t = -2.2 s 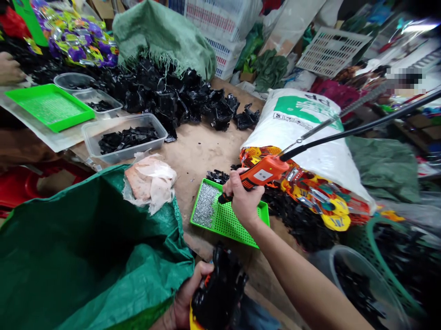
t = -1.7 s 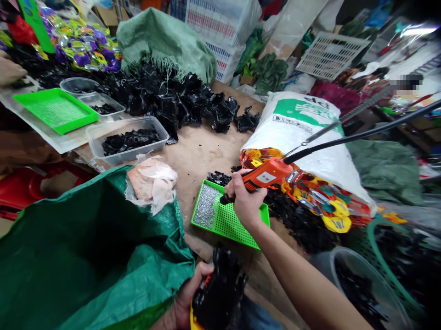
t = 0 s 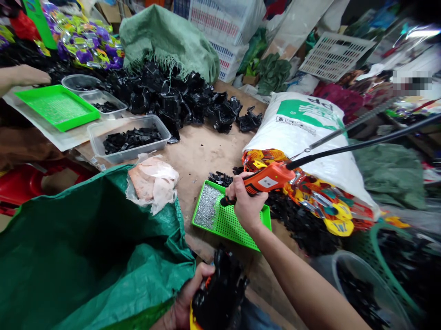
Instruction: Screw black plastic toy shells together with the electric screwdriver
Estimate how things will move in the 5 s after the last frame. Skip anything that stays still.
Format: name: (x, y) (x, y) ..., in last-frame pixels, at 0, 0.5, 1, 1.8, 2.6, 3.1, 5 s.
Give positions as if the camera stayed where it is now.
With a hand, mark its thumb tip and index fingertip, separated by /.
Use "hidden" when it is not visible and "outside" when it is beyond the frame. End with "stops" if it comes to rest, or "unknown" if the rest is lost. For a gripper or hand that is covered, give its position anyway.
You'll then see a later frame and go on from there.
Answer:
orange electric screwdriver: (262, 181) (269, 181) (344, 248) (334, 288) (322, 273) (315, 261) (266, 185)
right hand: (237, 178)/(241, 180) (241, 177)/(245, 178) (286, 225)/(295, 231) (275, 260)/(283, 263) (264, 251)/(273, 256) (262, 250)/(270, 238) (241, 180)/(244, 182)

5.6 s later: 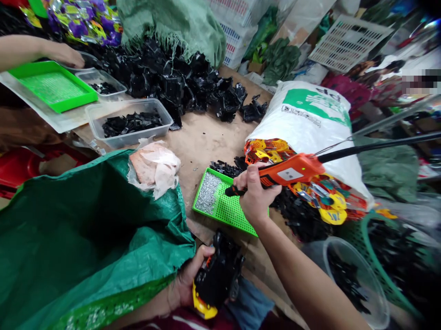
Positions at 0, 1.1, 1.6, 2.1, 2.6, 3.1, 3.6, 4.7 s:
orange electric screwdriver: (280, 174) (339, 301) (331, 295) (319, 285) (307, 200) (272, 172) (269, 174) (339, 219)
right hand: (252, 166)/(254, 169) (282, 269)/(281, 269) (276, 266)/(273, 277) (268, 256)/(270, 264) (269, 187)/(272, 192) (245, 167)/(248, 169) (242, 168)/(246, 171) (279, 199)/(285, 205)

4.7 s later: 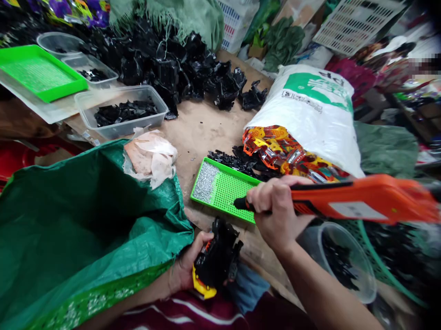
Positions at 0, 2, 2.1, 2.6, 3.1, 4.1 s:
orange electric screwdriver: (334, 200) (275, 227) (272, 224) (362, 195) (364, 173) (342, 165)
black and yellow toy car shell: (216, 258) (215, 259) (215, 259) (217, 257) (217, 258) (227, 262)
left hand: (212, 233)/(231, 252) (211, 233)/(228, 250) (211, 234)/(227, 251) (214, 236)/(236, 252) (213, 235)/(237, 252) (223, 235)/(242, 255)
right hand: (274, 183)/(280, 189) (236, 217)/(243, 218) (234, 215)/(244, 216) (310, 194)/(306, 188) (319, 177)/(315, 177) (328, 183)/(332, 173)

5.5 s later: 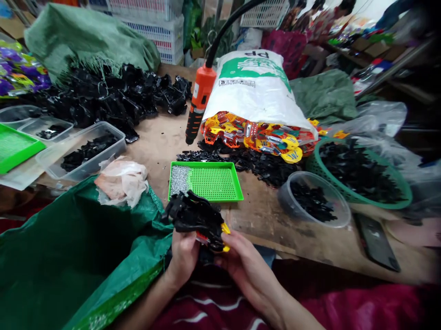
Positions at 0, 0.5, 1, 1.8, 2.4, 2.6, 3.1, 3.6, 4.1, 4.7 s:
black and yellow toy car shell: (197, 222) (204, 243) (227, 253) (225, 249) (225, 248) (222, 249) (220, 252) (220, 251) (221, 251) (221, 254)
small black plastic piece: hidden hidden hidden hidden hidden (243, 171) (249, 187) (251, 185) (233, 209) (229, 216)
right hand: (223, 235)/(217, 232) (231, 225)/(221, 217) (239, 227)/(227, 219) (249, 169)/(241, 169) (241, 168)/(237, 164) (249, 171)/(244, 170) (256, 187)/(251, 186) (255, 188)/(251, 186) (236, 215)/(230, 207) (231, 219)/(227, 217)

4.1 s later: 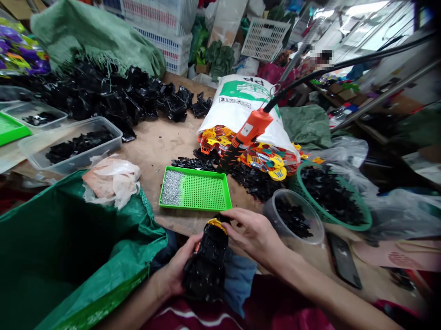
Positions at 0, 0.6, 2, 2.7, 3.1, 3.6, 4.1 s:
orange electric screwdriver: (247, 138) (247, 138) (247, 138) (247, 138) (247, 138) (223, 129) (213, 140)
black and yellow toy car shell: (207, 260) (207, 264) (205, 273) (201, 270) (197, 266) (190, 264) (184, 256)
left hand: (203, 233)/(221, 255) (204, 235)/(218, 249) (202, 240)/(210, 249) (196, 238)/(207, 252) (190, 239)/(202, 249) (183, 234)/(196, 250) (177, 228)/(198, 239)
right hand: (225, 225)/(220, 216) (220, 229)/(216, 226) (212, 231)/(212, 227) (212, 236)/(211, 227) (206, 232)/(201, 225) (207, 147)/(211, 125) (192, 143)/(191, 140)

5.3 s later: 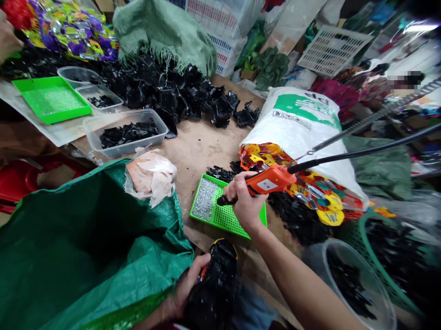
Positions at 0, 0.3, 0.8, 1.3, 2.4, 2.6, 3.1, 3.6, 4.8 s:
orange electric screwdriver: (260, 184) (260, 184) (281, 190) (342, 287) (369, 190) (339, 173) (308, 148) stops
black and yellow toy car shell: (214, 285) (215, 285) (214, 289) hidden (221, 292) (220, 287) (225, 279) (226, 272) (217, 293)
left hand: (211, 249)/(226, 267) (212, 249)/(225, 266) (217, 257)/(232, 269) unknown
right hand: (238, 176)/(242, 180) (238, 176)/(242, 181) (251, 180)/(255, 186) (288, 247)/(289, 260) (298, 190)/(299, 183) (311, 193)/(307, 179) (246, 169)/(241, 169) unknown

